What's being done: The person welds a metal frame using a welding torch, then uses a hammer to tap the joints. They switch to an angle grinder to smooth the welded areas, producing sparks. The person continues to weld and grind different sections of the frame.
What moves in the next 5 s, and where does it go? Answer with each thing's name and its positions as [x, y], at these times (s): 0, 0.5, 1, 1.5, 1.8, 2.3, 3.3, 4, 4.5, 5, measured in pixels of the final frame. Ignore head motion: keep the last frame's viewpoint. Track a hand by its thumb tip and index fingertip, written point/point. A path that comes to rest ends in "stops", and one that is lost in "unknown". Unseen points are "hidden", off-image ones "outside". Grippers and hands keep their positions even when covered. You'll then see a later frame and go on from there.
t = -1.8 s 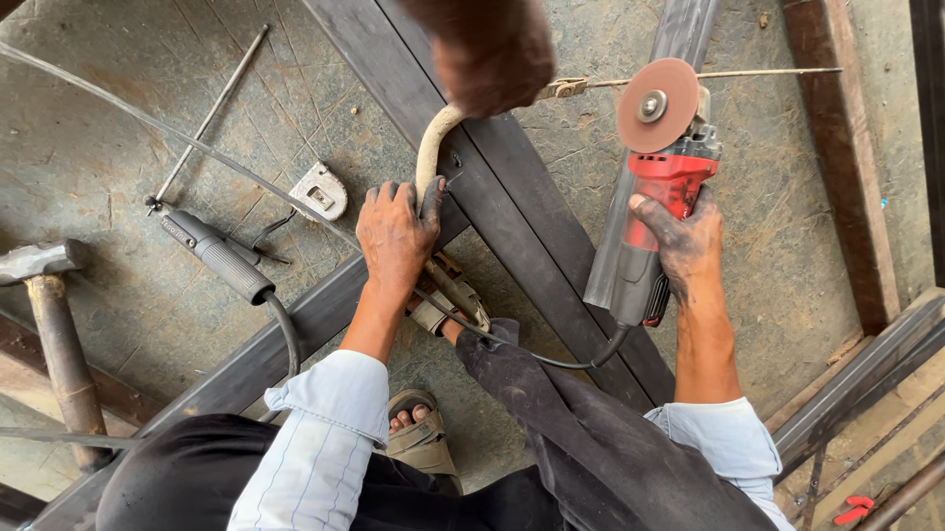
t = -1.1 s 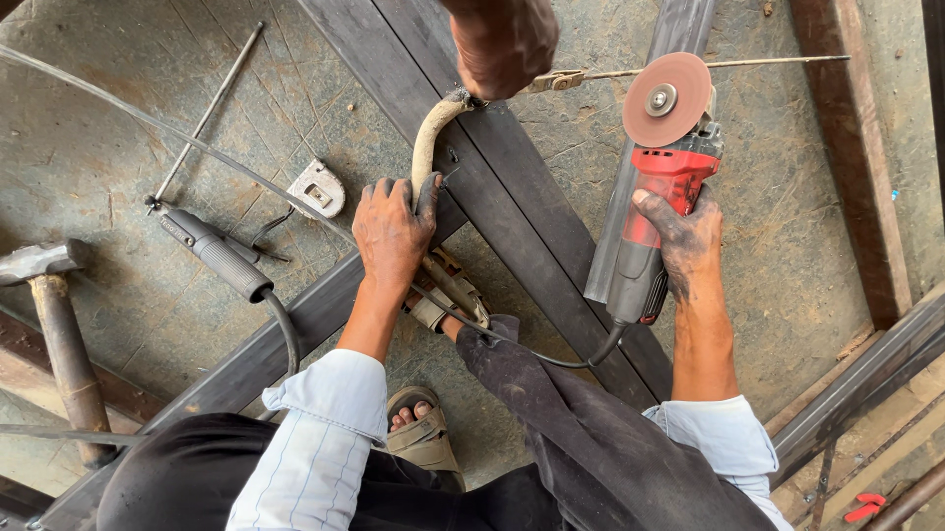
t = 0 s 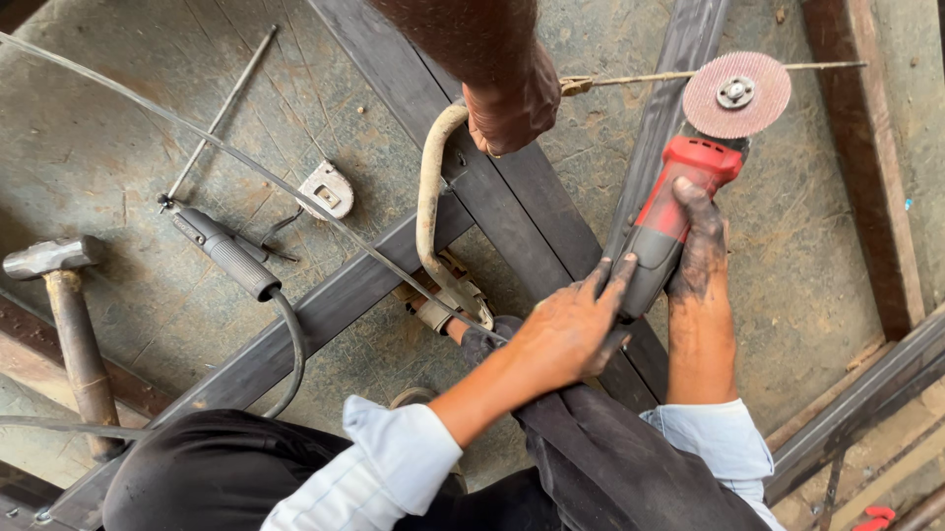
red angle grinder: [681, 189] [688, 193] [678, 198] [689, 195] [693, 195] [634, 190] [625, 183] [624, 179] [645, 191] [630, 193]
curved beige metal pipe lever: [428, 184] [428, 184] [428, 184] [428, 184] [428, 184] [430, 165] stops
left hand: [628, 337]/[625, 250] [606, 320]/[641, 245] [586, 331]/[631, 247] [605, 341]/[635, 253] [491, 221]/[469, 205] [447, 181]/[419, 191] [450, 178]/[427, 189] stops
right hand: [681, 190]/[673, 176] [694, 190]/[670, 189] [680, 194]/[663, 188] [679, 192]/[678, 176] [670, 204]/[693, 178] [602, 205]/[648, 172] [593, 199]/[643, 168] [593, 193]/[646, 165] [616, 206]/[640, 185] [598, 208]/[649, 179]

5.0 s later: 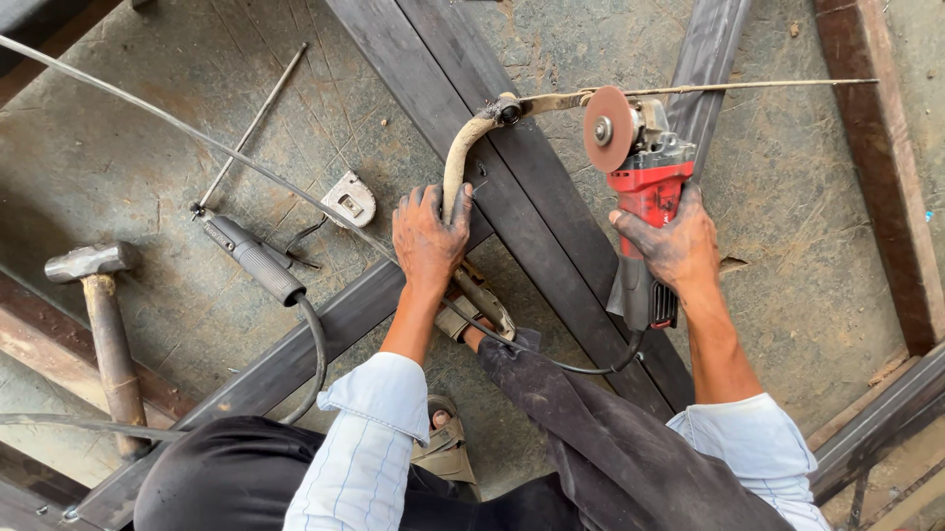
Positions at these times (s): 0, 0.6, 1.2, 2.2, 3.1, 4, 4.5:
red angle grinder: [647, 204] [640, 189] [643, 187] [647, 156] [643, 177] stops
right hand: [615, 218]/[666, 189] [607, 206]/[660, 180] [611, 203]/[663, 173] [608, 167]/[641, 133] [610, 189]/[664, 163] stops

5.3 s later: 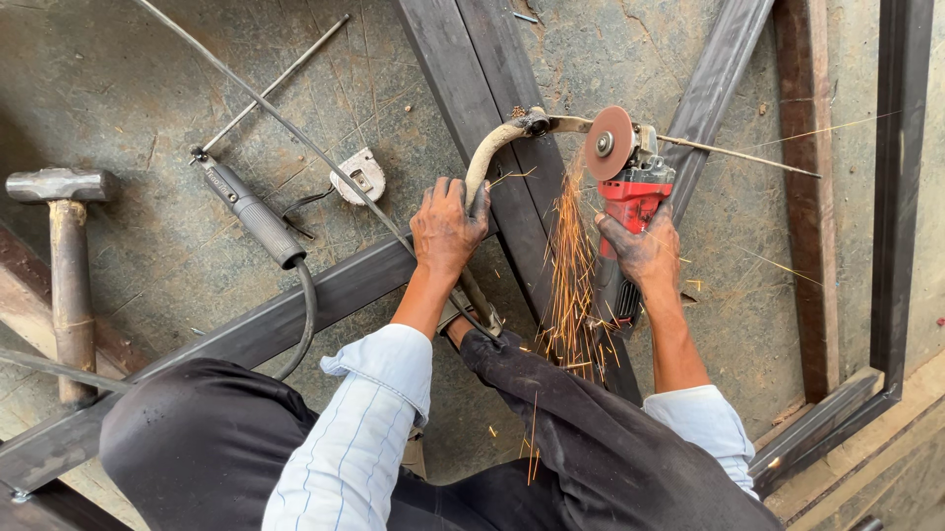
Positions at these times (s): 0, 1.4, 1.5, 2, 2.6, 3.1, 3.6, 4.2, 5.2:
red angle grinder: [631, 209] [633, 207] [632, 207] [633, 209] [633, 212] [635, 209] [634, 201] [640, 232] [627, 218]
thin metal linkage rod: [713, 149] [713, 149] [713, 149] [713, 149] [713, 149] [713, 149] [713, 149] [771, 142] [723, 148]
right hand: [600, 219]/[644, 205] [603, 218]/[646, 207] [603, 218]/[647, 206] [602, 219]/[647, 206] [603, 224]/[649, 210] [603, 220]/[650, 207] [603, 217]/[651, 206] [612, 241]/[651, 225] [598, 230]/[642, 216]

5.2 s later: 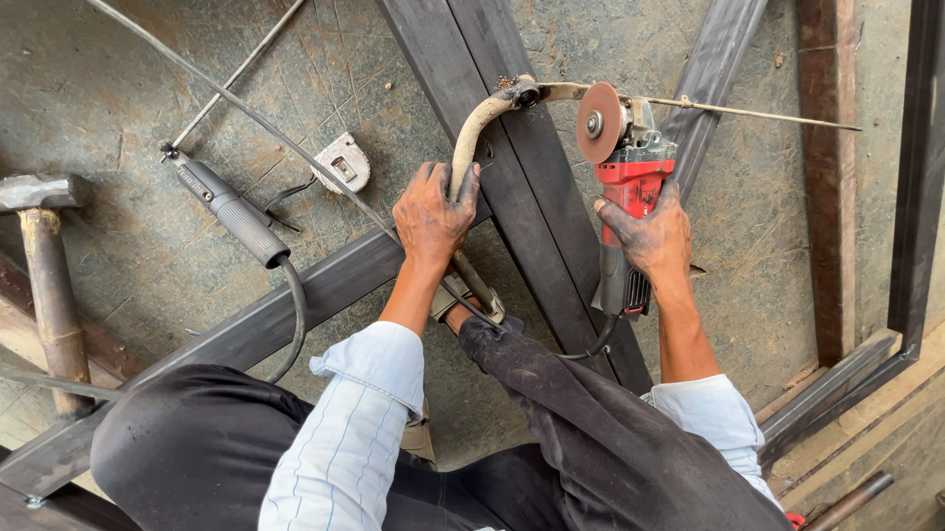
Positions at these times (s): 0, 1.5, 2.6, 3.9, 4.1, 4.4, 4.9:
left hand: [476, 169]/[451, 183] [473, 167]/[448, 184] [476, 168]/[453, 181] [477, 168]/[452, 178] [477, 167]/[455, 161] [476, 169]/[453, 151] [477, 168]/[454, 154]

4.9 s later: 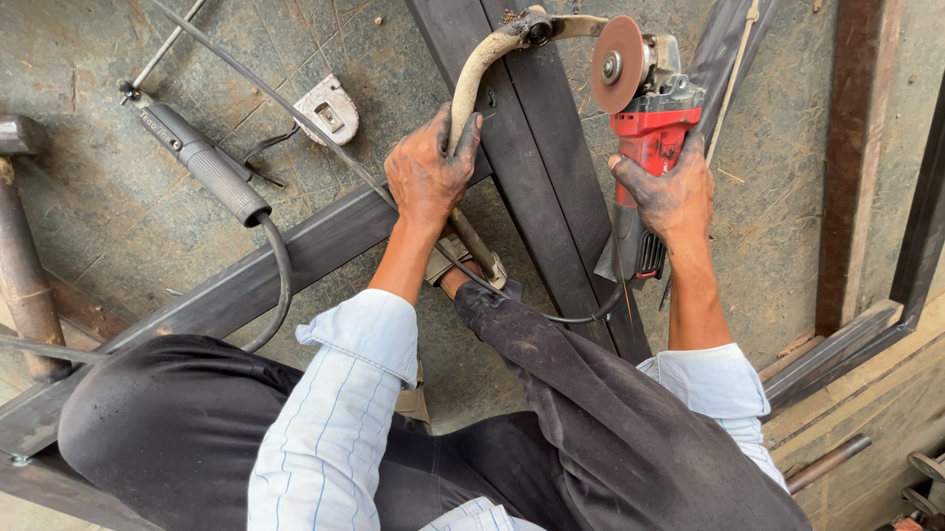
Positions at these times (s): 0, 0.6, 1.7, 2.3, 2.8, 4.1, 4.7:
red angle grinder: [651, 145] [650, 144] [652, 141] [654, 138] [664, 149] [755, 266] [706, 252]
curved beige metal pipe lever: [464, 100] [465, 101] [468, 102] [470, 103] [466, 103] [435, 106] [432, 105]
left hand: [477, 120]/[452, 103] [479, 122]/[452, 104] [483, 123]/[457, 104] [483, 122]/[457, 104] [479, 122]/[454, 105] [669, 359]/[675, 347] [460, 147]/[405, 132]
right hand: [614, 164]/[665, 137] [615, 160]/[667, 135] [619, 154]/[670, 126] [622, 150]/[673, 124] [628, 159]/[672, 126] [761, 259]/[726, 254] [722, 237]/[696, 228]

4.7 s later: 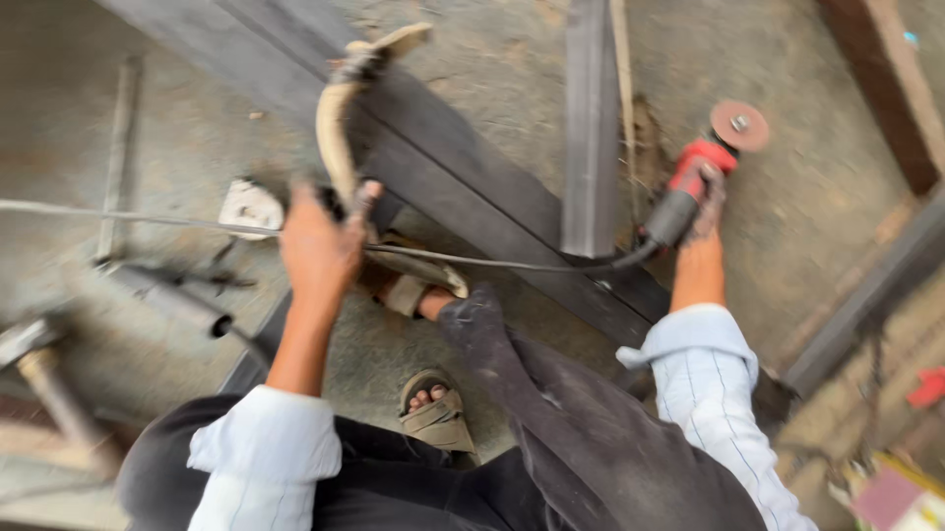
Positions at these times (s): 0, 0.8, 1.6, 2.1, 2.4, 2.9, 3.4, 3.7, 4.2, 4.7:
red angle grinder: [697, 174] [682, 166] [668, 167] stops
curved beige metal pipe lever: [340, 162] [330, 140] [342, 139] [344, 135] [346, 135] [346, 133] [342, 133] [340, 133] [340, 134] [346, 141]
thin metal linkage rod: [625, 81] [625, 81] [542, 50] [464, 8] [454, 8] [443, 2] [437, 3] [437, 4] [437, 5] [526, 10]
left hand: [377, 189]/[328, 196] [354, 142]/[330, 170] [369, 140]/[341, 162] [364, 136]/[352, 170] [366, 140]/[352, 174] [368, 137]/[358, 176] [367, 137]/[358, 185] [365, 135]/[356, 183] [366, 135]/[360, 184] [367, 143]/[348, 178]
right hand: [712, 150]/[685, 149] [667, 148]/[687, 178] [519, 70]/[522, 69] [460, 17]/[442, 18] [447, 15]/[435, 22] [437, 7]/[431, 19] [432, 12]/[429, 13] [434, 15]/[432, 15] [433, 16]/[427, 12] outside

